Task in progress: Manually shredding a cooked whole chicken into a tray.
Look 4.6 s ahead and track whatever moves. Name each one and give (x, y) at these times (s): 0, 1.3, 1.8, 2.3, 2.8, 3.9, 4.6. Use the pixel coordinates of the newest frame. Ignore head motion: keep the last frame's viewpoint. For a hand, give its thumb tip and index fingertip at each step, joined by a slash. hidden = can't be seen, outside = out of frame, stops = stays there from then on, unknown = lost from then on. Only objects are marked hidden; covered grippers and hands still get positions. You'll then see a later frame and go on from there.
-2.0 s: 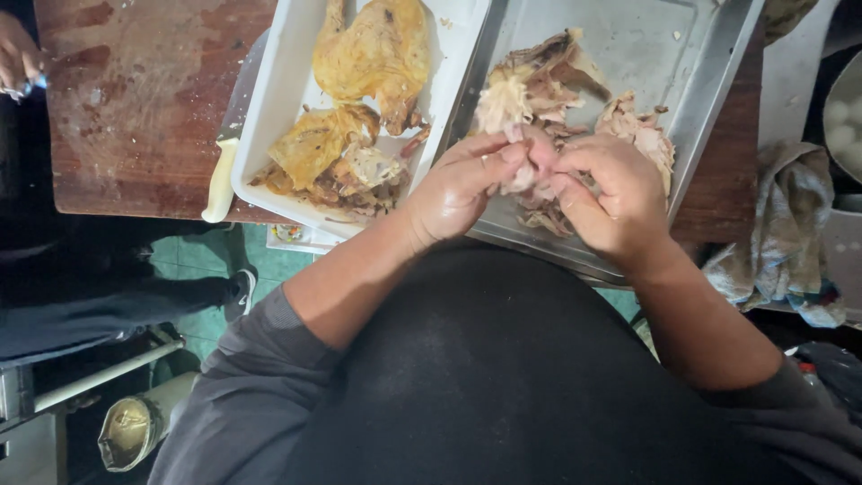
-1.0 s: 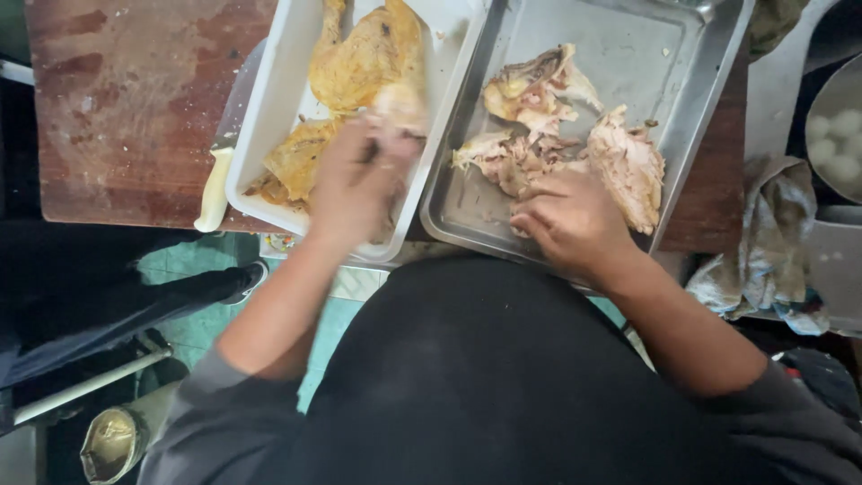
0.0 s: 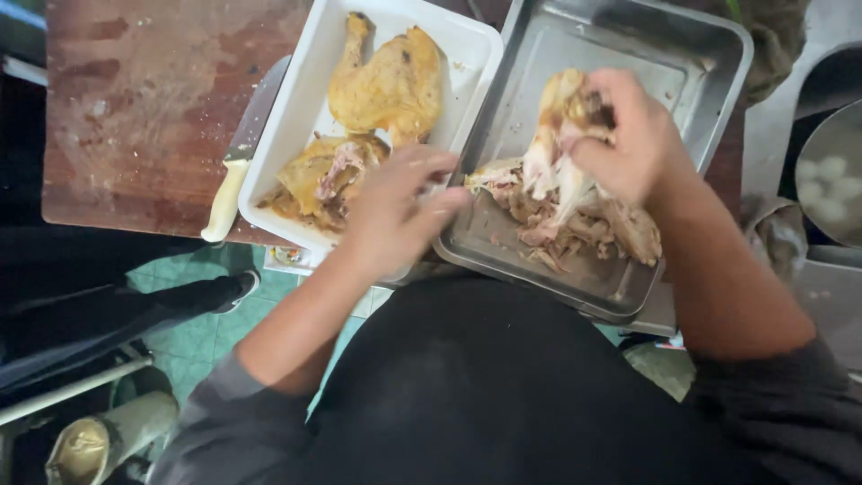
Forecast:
large bone-in chicken piece: (566, 128) (603, 197) (657, 173) (644, 151) (645, 143) (658, 160) (618, 161)
left hand: (464, 195)/(451, 157) (528, 207)/(553, 185) (499, 188)/(517, 163) (527, 175)/(523, 168) (616, 216)/(603, 171) (580, 202)/(575, 184) (570, 197)/(566, 178)
right hand: (575, 133)/(586, 92) (608, 208)/(563, 186) (654, 184)/(616, 145) (634, 162)/(627, 101) (638, 178)/(645, 122) (656, 139)/(588, 127) (585, 165)/(574, 154)

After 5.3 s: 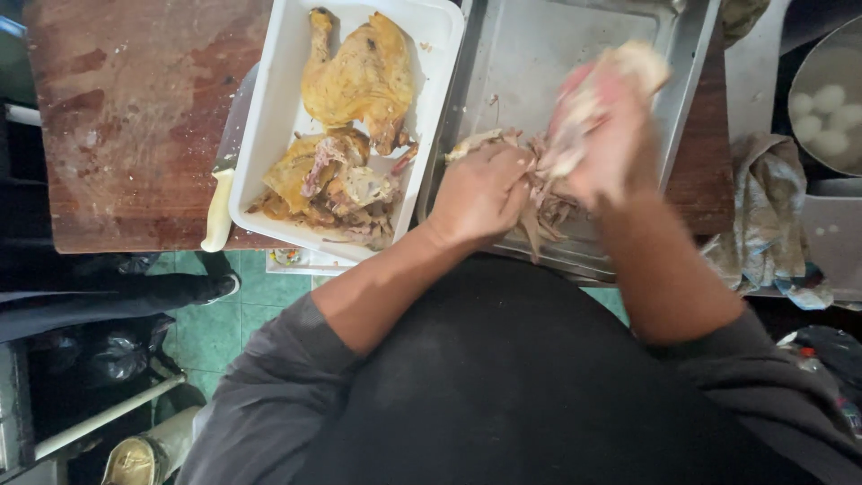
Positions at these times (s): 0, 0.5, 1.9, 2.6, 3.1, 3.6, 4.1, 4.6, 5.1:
large bone-in chicken piece: (606, 97) (580, 118) (538, 151) (571, 117) (568, 110) (560, 117) (561, 119) (559, 129) (570, 126)
left hand: (525, 171)/(526, 157) (499, 158)/(494, 142) (495, 132)/(488, 135) (515, 162)/(521, 153) (535, 173)/(531, 146) (540, 179)/(546, 159) (538, 192)/(553, 175) (534, 171)/(533, 144) (524, 194)/(534, 170)
right hand: (607, 72)/(582, 79) (576, 116)/(540, 85) (560, 184)/(534, 129) (565, 129)/(571, 79) (553, 115)/(556, 82) (580, 91)/(559, 86) (576, 83)/(556, 87) (589, 93)/(567, 83) (606, 73)/(576, 80)

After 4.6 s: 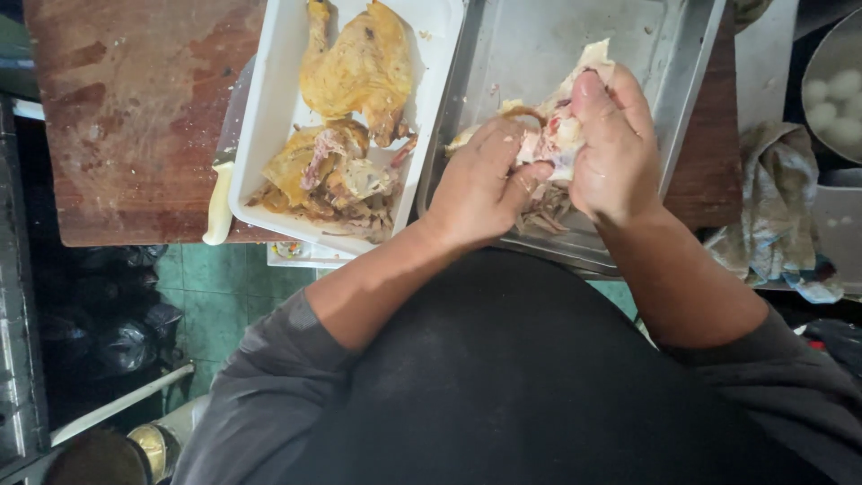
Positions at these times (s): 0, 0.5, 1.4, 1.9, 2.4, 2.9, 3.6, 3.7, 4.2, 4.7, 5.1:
large bone-in chicken piece: (566, 119) (577, 115) (575, 118) (573, 126) (562, 123) (561, 130) (544, 127) (547, 122) (482, 109) (495, 118) (486, 124)
left hand: (539, 162)/(539, 134) (529, 186)/(539, 162) (549, 164)/(546, 131) (514, 143)/(513, 129) (502, 190)/(496, 173) (498, 199)/(499, 185) (502, 150)/(492, 111) (502, 150)/(493, 112) (478, 156)/(477, 96) (481, 155)/(485, 109) (478, 159)/(486, 119)
right hand: (598, 81)/(575, 71) (616, 60)/(585, 67) (612, 93)/(585, 114) (625, 90)/(592, 99) (600, 102)/(573, 88) (589, 99)/(563, 118) (577, 99)/(550, 85) (580, 98)/(552, 82) (558, 134)/(543, 106) (506, 154)/(527, 83) (508, 147)/(507, 113)

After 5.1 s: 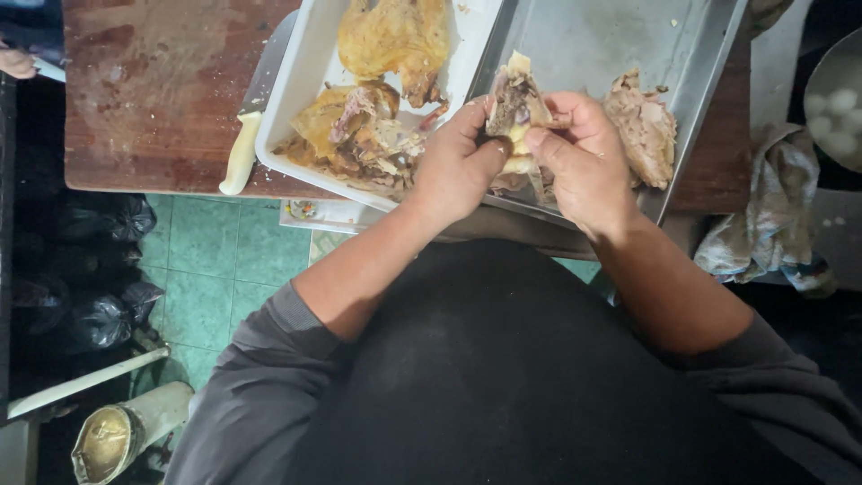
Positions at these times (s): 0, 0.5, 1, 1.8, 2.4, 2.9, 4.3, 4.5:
large bone-in chicken piece: (516, 110) (527, 114) (518, 120) (512, 124) (493, 123) (437, 117) (386, 106) (389, 106)
left hand: (504, 146)/(517, 106) (513, 155)/(533, 124) (526, 155)/(539, 126) (505, 127)/(502, 111) (479, 121)/(472, 108) (430, 142)/(425, 102) (366, 126)/(354, 91) (365, 125)/(360, 98)
right hand: (535, 136)/(538, 101) (549, 133)/(533, 121) (545, 135)/(538, 107) (534, 153)/(533, 133) (520, 144)/(514, 103) (474, 127)/(474, 101) (403, 164)/(407, 149) (429, 151)/(422, 126)

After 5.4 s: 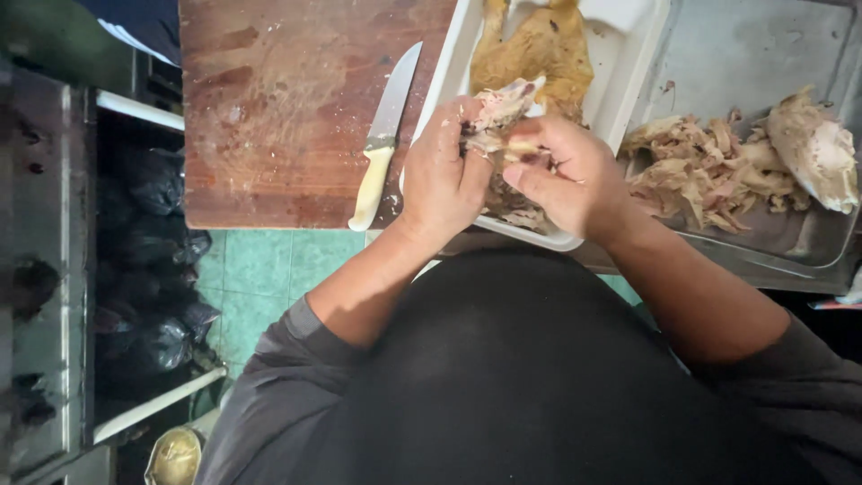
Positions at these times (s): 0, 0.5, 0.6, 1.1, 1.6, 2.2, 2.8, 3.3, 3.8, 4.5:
large bone-in chicken piece: (501, 119) (446, 90) (470, 106) (508, 124) (513, 132) (518, 135) (510, 145) (509, 163) (517, 162) (505, 155)
left hand: (479, 139)/(478, 104) (425, 115)/(415, 102) (448, 131)/(439, 112) (487, 146)/(482, 125) (496, 160)/(500, 125) (498, 154)/(499, 126) (496, 166)/(497, 139) (493, 188)/(484, 156) (499, 186)/(504, 171) (493, 186)/(499, 166)
right hand: (514, 174)/(516, 144) (536, 160)/(532, 158) (536, 140)/(530, 132) (518, 128)/(528, 105) (527, 135)/(528, 107) (537, 122)/(526, 98) (538, 134)/(543, 128) (731, 157)/(735, 144) (546, 190)/(550, 163) (522, 168)/(526, 157)

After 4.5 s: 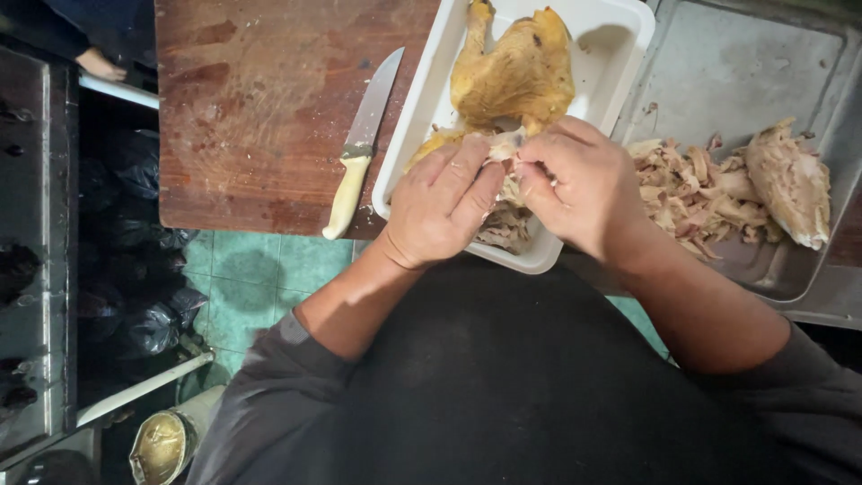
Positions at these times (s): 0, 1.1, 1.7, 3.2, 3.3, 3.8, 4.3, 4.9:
large bone-in chicken piece: (506, 151) (489, 140) (488, 121) stops
small strip of chicken: hidden (649, 141) (645, 119) (672, 132) (668, 133) (668, 131) (691, 136) (686, 150)
left hand: (493, 184)/(500, 163) (467, 179)/(474, 158) (621, 136)/(624, 124) (666, 145)/(657, 144) (663, 145)/(651, 157) (654, 141)/(649, 137) (653, 164)/(673, 135) (648, 177)/(665, 150)
right hand: (524, 165)/(528, 155) (680, 154)/(684, 112) (655, 129)/(645, 112) (670, 139)/(692, 123) (672, 136)/(694, 123) (670, 145)/(666, 131) (674, 165)/(698, 133) (666, 173)/(682, 164)

